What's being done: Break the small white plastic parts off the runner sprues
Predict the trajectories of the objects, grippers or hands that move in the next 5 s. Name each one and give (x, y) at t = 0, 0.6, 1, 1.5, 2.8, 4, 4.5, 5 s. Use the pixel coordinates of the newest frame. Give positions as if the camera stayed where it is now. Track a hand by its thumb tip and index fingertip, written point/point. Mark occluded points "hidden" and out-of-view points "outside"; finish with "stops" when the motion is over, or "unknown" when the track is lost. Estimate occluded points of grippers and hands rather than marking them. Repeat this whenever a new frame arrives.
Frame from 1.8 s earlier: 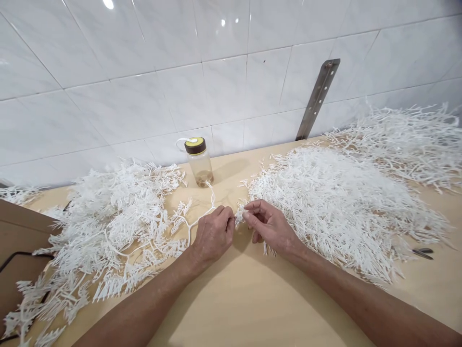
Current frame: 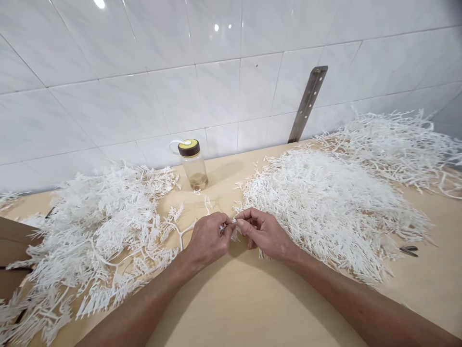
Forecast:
left hand: (230, 226)/(232, 230) (231, 227)/(234, 233) (233, 230)/(234, 237) (231, 227)/(226, 237) (230, 228)/(228, 237) (227, 224)/(231, 227) (231, 226)/(231, 235) (229, 231)/(229, 239)

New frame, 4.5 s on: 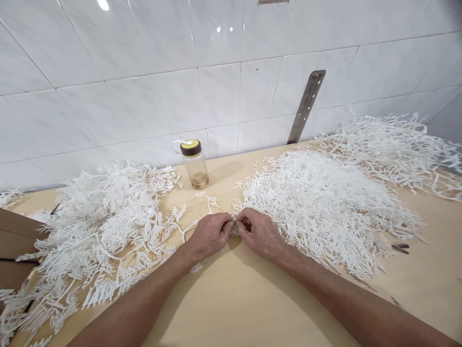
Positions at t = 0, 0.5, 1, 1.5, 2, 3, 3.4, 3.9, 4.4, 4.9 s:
left hand: (231, 223)/(231, 232) (229, 227)/(229, 236) (231, 222)/(229, 231) (231, 219)/(233, 225) (230, 223)/(230, 229) (229, 222)/(229, 230) (229, 221)/(231, 228) (230, 217)/(232, 223) (226, 212)/(228, 217) (231, 216)/(233, 218)
right hand: (241, 224)/(238, 225) (242, 225)/(240, 227) (244, 219)/(244, 219) (240, 215)/(238, 216) (241, 221)/(236, 222) (240, 223)/(236, 224) (239, 219)/(238, 222) (245, 213)/(244, 215) (239, 213)/(237, 216) (238, 216)/(236, 222)

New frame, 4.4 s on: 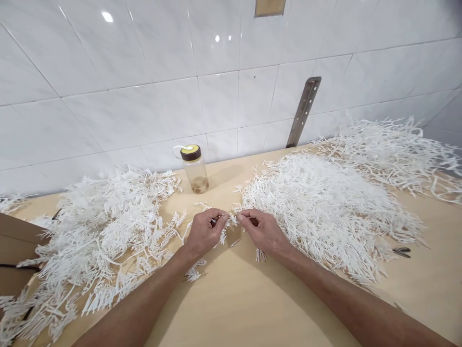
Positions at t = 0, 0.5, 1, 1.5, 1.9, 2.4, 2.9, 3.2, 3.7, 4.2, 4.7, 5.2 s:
left hand: (226, 216)/(229, 221) (231, 220)/(233, 222) (229, 222)/(231, 227) (227, 220)/(229, 223) (230, 223)/(231, 228) (231, 220)/(233, 220) (226, 220)/(228, 218) (227, 223)/(229, 222) (227, 226)/(236, 226) (234, 225)/(234, 226) (234, 226)/(233, 225) (236, 221)/(232, 228)

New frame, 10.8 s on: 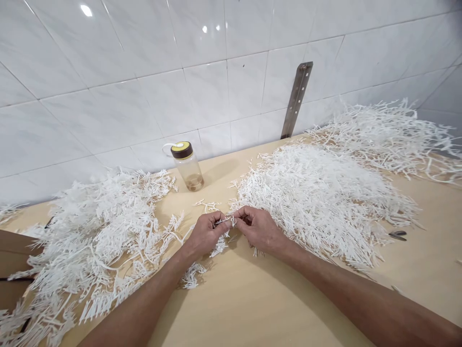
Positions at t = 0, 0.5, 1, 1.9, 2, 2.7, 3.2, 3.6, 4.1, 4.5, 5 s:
left hand: (234, 222)/(227, 231) (234, 219)/(227, 229) (231, 218)/(228, 227) (232, 221)/(231, 229) (232, 221)/(231, 229) (231, 221)/(228, 229) (225, 225)/(230, 227) (227, 210)/(223, 219) (228, 211)/(224, 217) (230, 217)/(227, 220) (232, 218)/(230, 223)
right hand: (237, 222)/(234, 221) (238, 220)/(240, 217) (233, 218)/(233, 221) (236, 222)/(236, 225) (236, 222)/(236, 225) (235, 223)/(236, 226) (233, 228)/(234, 233) (237, 217)/(240, 219) (240, 214)/(238, 217) (232, 219)/(236, 233) (234, 225)/(237, 230)

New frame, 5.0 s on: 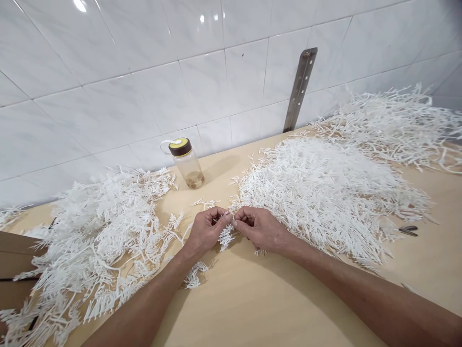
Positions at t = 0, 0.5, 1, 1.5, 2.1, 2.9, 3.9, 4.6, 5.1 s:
left hand: (232, 216)/(231, 221) (232, 218)/(232, 222) (230, 219)/(231, 226) (230, 220)/(223, 230) (228, 220)/(224, 229) (228, 213)/(223, 223) (230, 219)/(229, 227) (230, 220)/(224, 231) (227, 210)/(223, 220)

